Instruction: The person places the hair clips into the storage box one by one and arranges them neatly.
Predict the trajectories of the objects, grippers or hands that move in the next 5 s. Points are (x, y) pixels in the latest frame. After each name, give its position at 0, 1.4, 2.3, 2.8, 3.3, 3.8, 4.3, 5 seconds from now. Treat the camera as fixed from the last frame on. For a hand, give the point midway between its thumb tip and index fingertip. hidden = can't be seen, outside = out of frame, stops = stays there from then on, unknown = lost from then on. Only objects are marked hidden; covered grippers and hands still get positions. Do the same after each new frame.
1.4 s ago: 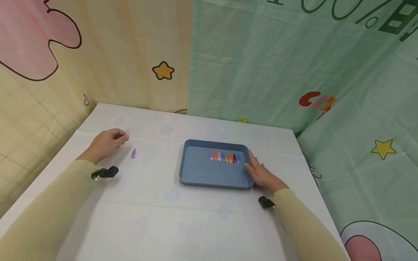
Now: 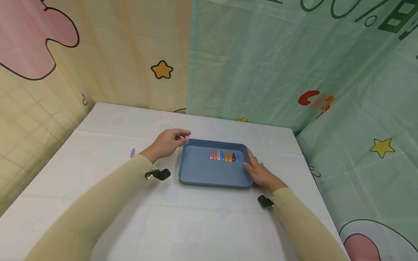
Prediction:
light pink hair clip: (187, 137) (208, 147) (208, 151) (208, 153) stops
left hand: (187, 137) (208, 147) (207, 151) stops

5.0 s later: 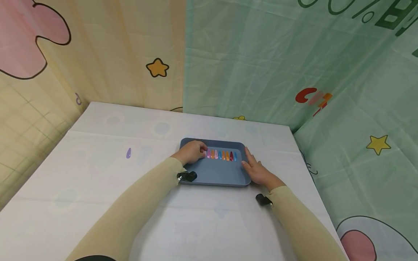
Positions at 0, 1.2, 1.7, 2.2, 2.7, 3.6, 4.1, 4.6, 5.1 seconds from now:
left hand: (205, 153) (205, 153) (205, 153) (205, 153) (205, 153) (173, 137) (131, 149) (129, 153) (130, 153)

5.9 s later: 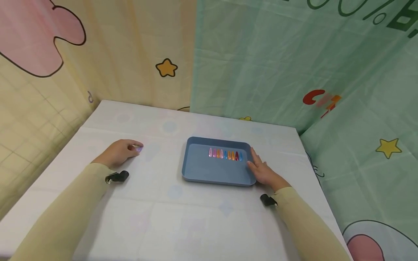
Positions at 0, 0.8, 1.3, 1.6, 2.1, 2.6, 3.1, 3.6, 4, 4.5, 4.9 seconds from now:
purple hair clip: (139, 149) (140, 147) (152, 143) (160, 140) (180, 139) (199, 141) (205, 143) (206, 146) (208, 149) stops
left hand: (138, 150) (139, 149) (149, 144) (159, 141) (180, 139) (198, 142) (205, 144) (206, 147) (206, 148) stops

